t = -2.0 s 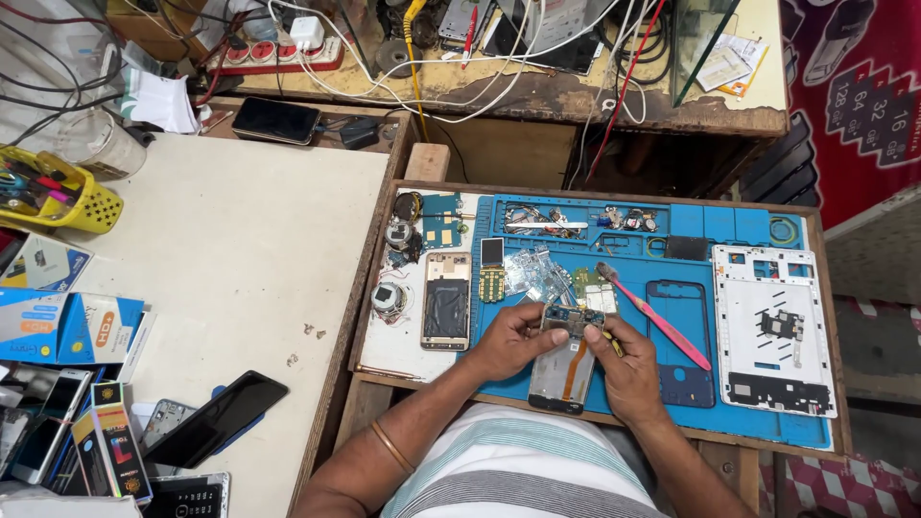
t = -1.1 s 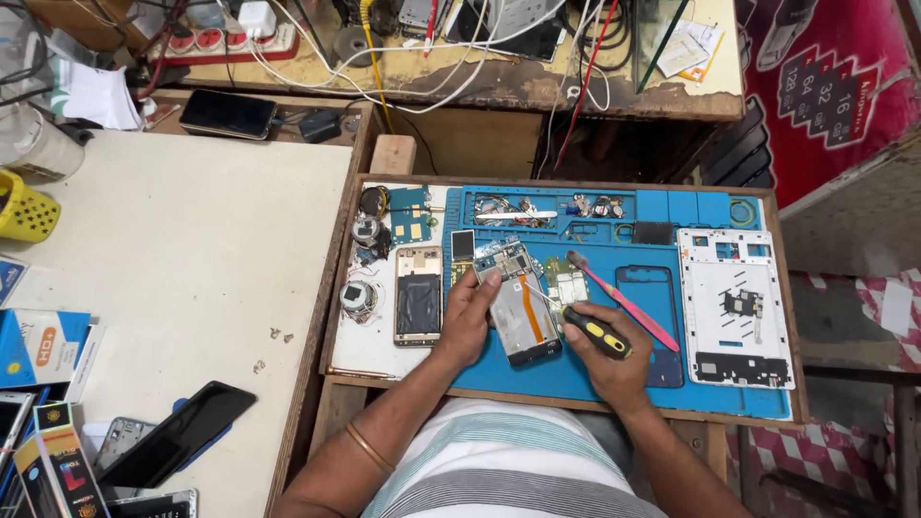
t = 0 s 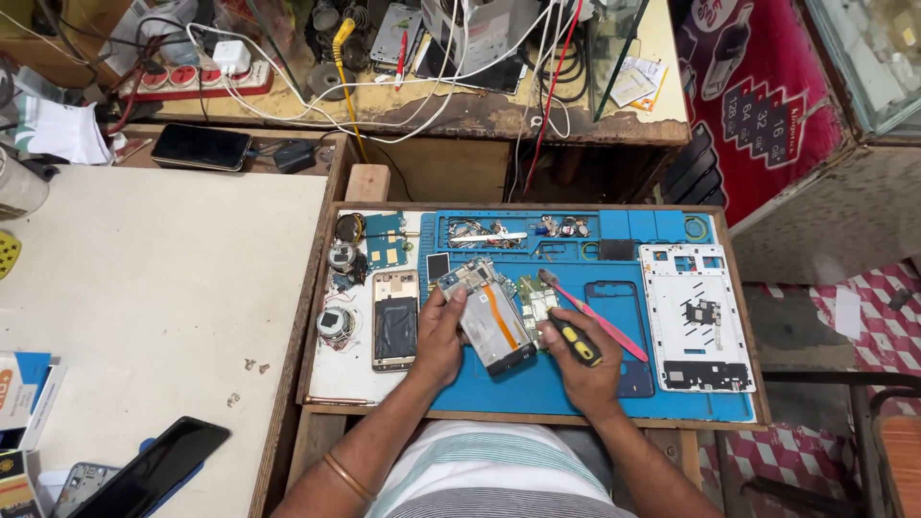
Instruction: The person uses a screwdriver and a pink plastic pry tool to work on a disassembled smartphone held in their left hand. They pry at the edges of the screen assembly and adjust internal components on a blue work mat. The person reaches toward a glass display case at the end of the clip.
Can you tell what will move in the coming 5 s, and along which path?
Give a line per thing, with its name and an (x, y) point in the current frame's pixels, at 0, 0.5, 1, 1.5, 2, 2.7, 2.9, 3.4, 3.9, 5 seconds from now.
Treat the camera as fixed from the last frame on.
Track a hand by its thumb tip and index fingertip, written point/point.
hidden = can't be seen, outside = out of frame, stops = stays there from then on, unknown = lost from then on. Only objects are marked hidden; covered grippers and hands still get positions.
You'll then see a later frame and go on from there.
disassembled smartphone with orange flex cable: (489, 319) (488, 311) (481, 309) (477, 303) (442, 288) (445, 295) (445, 294) (486, 322) (487, 318) (483, 335)
black and yellow screwdriver: (571, 335) (551, 334) (545, 330) (542, 330) (543, 349) (535, 360) (540, 356) (552, 347) (551, 344) (538, 349)
left hand: (463, 291)/(475, 284) (456, 295)/(472, 287) (450, 295)/(467, 282) (478, 314)/(470, 290) (448, 301)/(436, 280) (450, 308)/(436, 284) (451, 310)/(437, 287) (486, 340)/(483, 304) (487, 335)/(485, 304) (459, 309)/(484, 310)
right hand: (548, 333)/(554, 312) (529, 340)/(533, 318) (527, 335)/(527, 313) (524, 334)/(525, 312) (527, 346)/(533, 327) (516, 357)/(521, 334) (522, 351)/(528, 331) (524, 347)/(536, 322) (527, 346)/(532, 322) (515, 356)/(518, 332)

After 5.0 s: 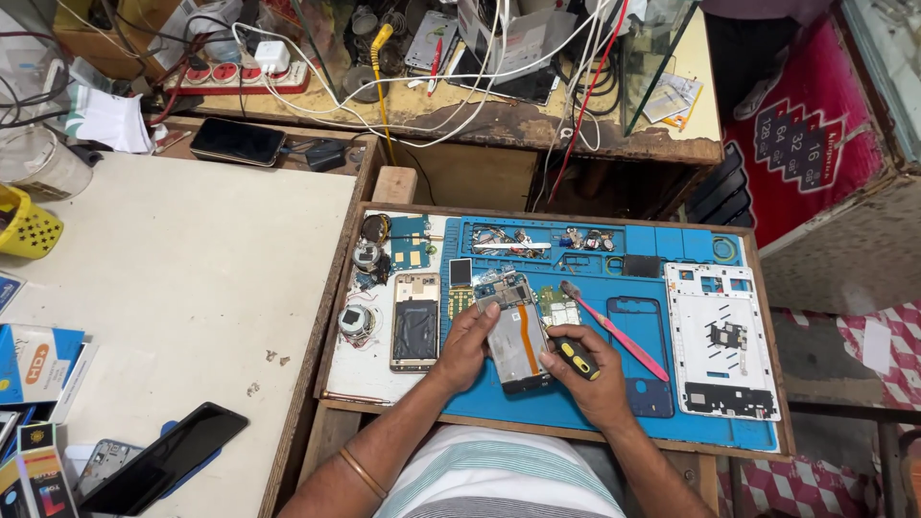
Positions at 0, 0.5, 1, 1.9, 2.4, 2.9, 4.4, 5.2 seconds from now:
disassembled smartphone with orange flex cable: (515, 335) (527, 344) (523, 331) (527, 315) (491, 303) (479, 303) (529, 317) (535, 328)
left hand: (493, 307)/(517, 310) (506, 312)/(524, 315) (495, 300)/(511, 305) (506, 312)/(503, 275) (473, 285)/(520, 266) (451, 285)/(526, 269) (506, 299)/(513, 283) (522, 316)/(521, 293)
right hand: (546, 358)/(550, 335) (549, 350)/(548, 335) (552, 349)/(548, 334) (545, 349)/(555, 326) (551, 360)/(564, 341) (560, 353)/(571, 334) (549, 352)/(548, 337) (552, 355)/(545, 340)

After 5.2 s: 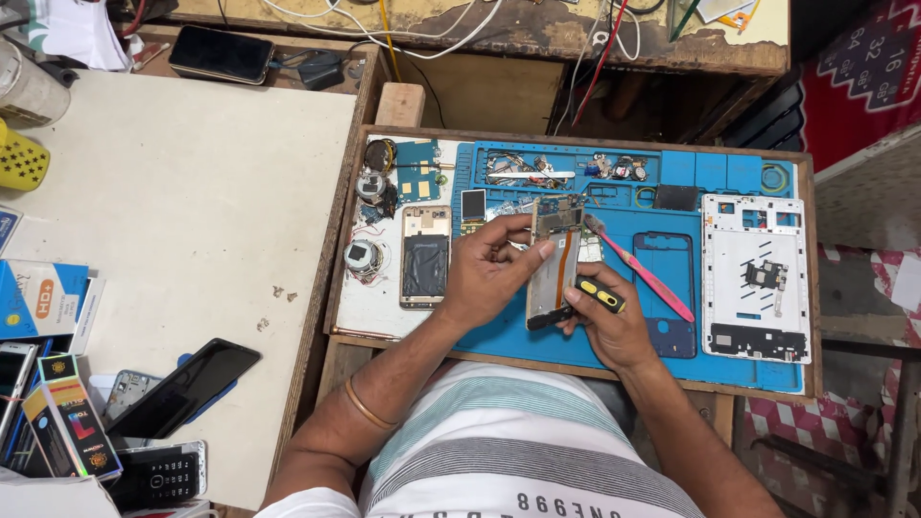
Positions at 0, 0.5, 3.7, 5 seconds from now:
disassembled smartphone with orange flex cable: (554, 262) (545, 263) (557, 265) (548, 283)
left hand: (542, 249)/(541, 223) (523, 233)/(528, 232) (414, 471)/(250, 424) (528, 257)/(539, 251)

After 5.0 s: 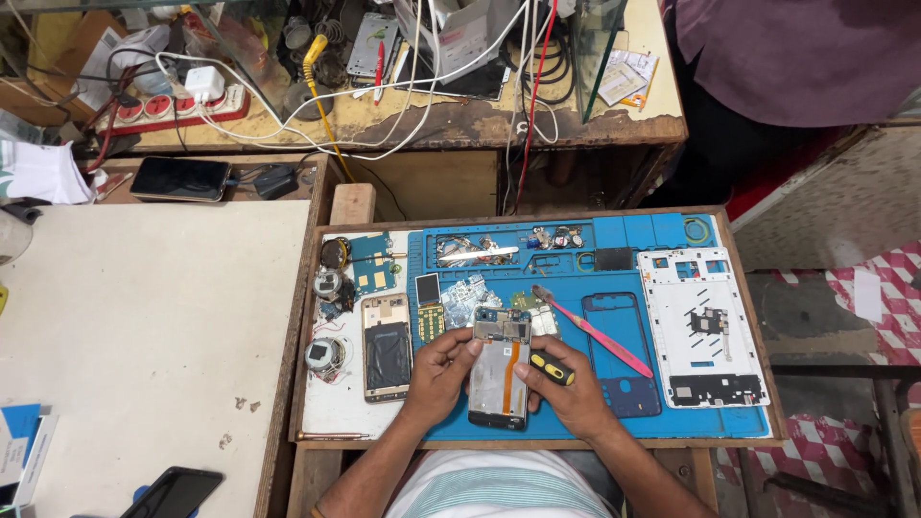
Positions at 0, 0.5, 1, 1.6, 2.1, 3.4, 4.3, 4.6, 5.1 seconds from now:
disassembled smartphone with orange flex cable: (499, 370) (490, 348) (491, 349) (484, 361) (490, 372) (487, 351) (478, 350) (477, 351) (472, 358)
black and yellow screwdriver: (547, 366) (545, 362) (546, 362) (540, 370) (542, 367) (544, 359) (525, 375) stops
left hand: (476, 346)/(488, 337) (458, 337)/(470, 314) (464, 341)/(471, 313) (444, 328)/(458, 352) (461, 335)/(470, 358) (457, 340)/(433, 291) (453, 338)/(446, 296) (453, 338)/(446, 300) (449, 333)/(442, 311)
right hand: (519, 367)/(513, 354) (518, 363)/(511, 349) (520, 362)/(514, 349) (512, 375)/(509, 361) (512, 371)/(507, 362) (515, 360)/(511, 350) (509, 373)/(506, 347) (510, 376)/(509, 347) (507, 382)/(502, 354)

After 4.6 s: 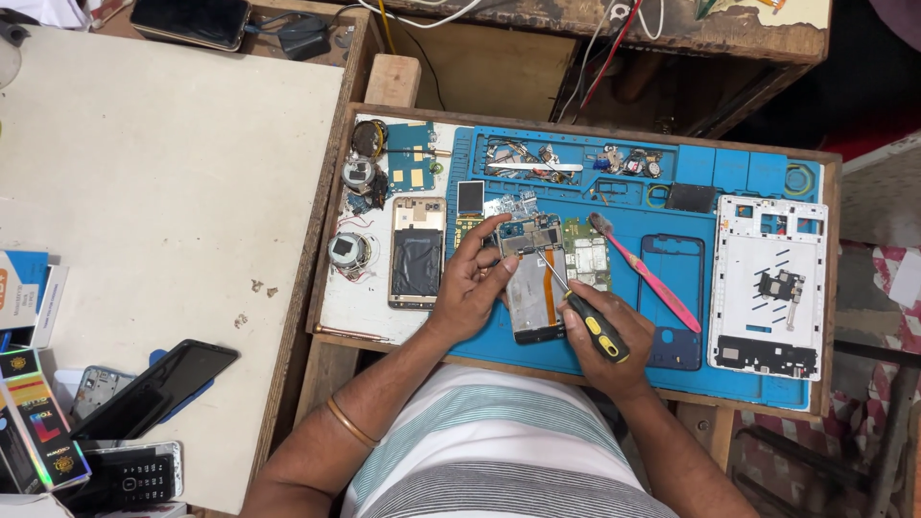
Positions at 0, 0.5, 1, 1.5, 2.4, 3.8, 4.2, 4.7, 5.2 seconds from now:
disassembled smartphone with orange flex cable: (535, 279) (526, 285) (517, 251) (560, 270) (509, 213) (545, 229) (544, 223) (534, 214) (532, 209)
black and yellow screwdriver: (587, 315) (580, 316) (620, 294) (651, 278) (547, 331) (485, 319) stops
pink toothbrush: (648, 276) (648, 276) (648, 276) (648, 276) (648, 276) (555, 264) (552, 266) stops
left hand: (512, 261)/(508, 217) (506, 254)/(500, 228) (475, 232)/(470, 230) (513, 272)/(507, 224) (479, 242)/(472, 209) (505, 256)/(508, 211) (502, 249)/(504, 207) (493, 240)/(488, 195) (488, 235)/(489, 199)
right hand: (568, 312)/(574, 281) (564, 317)/(565, 288) (593, 289)/(606, 259) (626, 270)/(635, 246) (545, 328)/(533, 288) (568, 291)/(555, 254) (562, 296)/(549, 258) (557, 301)/(549, 264) (564, 302)/(556, 265)

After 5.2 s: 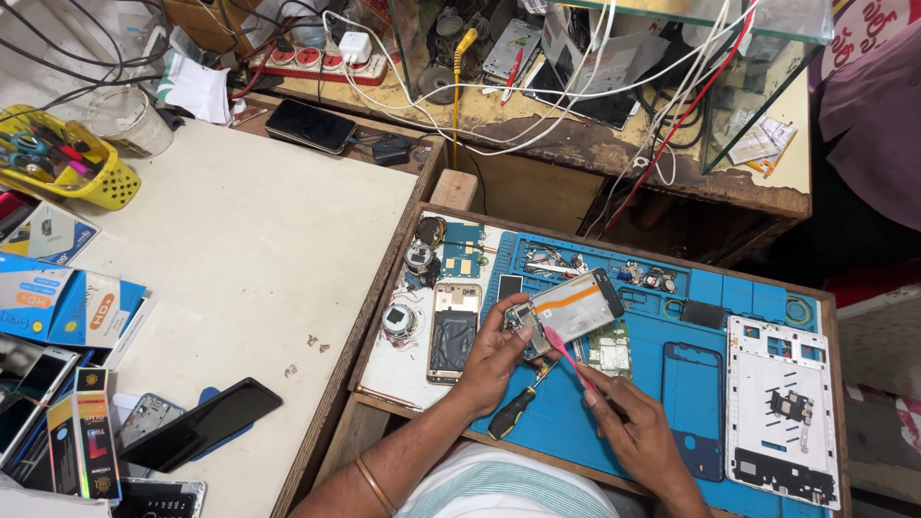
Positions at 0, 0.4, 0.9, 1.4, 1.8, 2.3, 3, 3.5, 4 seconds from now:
disassembled smartphone with orange flex cable: (566, 312) (569, 316) (577, 319) (586, 329) (581, 327) (572, 320) (567, 312) (577, 327) (589, 355)
pink toothbrush: (577, 371) (563, 375) (556, 382) (561, 378) (570, 374) (572, 374) (572, 375) (673, 364) (668, 364)
left hand: (527, 329)/(529, 299) (515, 324)/(534, 304) (514, 318)/(544, 303) (544, 352)/(549, 315) (540, 339)/(544, 304) (529, 332)/(532, 299) (526, 325)/(526, 293) (531, 328)/(534, 297) (540, 341)/(549, 309)
right hand: (589, 400)/(583, 365) (576, 402)/(569, 368) (568, 409)/(558, 372) (571, 399)/(568, 362) (578, 395)/(575, 360) (583, 397)/(577, 362) (581, 400)/(574, 363) (653, 376)/(661, 346) (648, 380)/(649, 352)

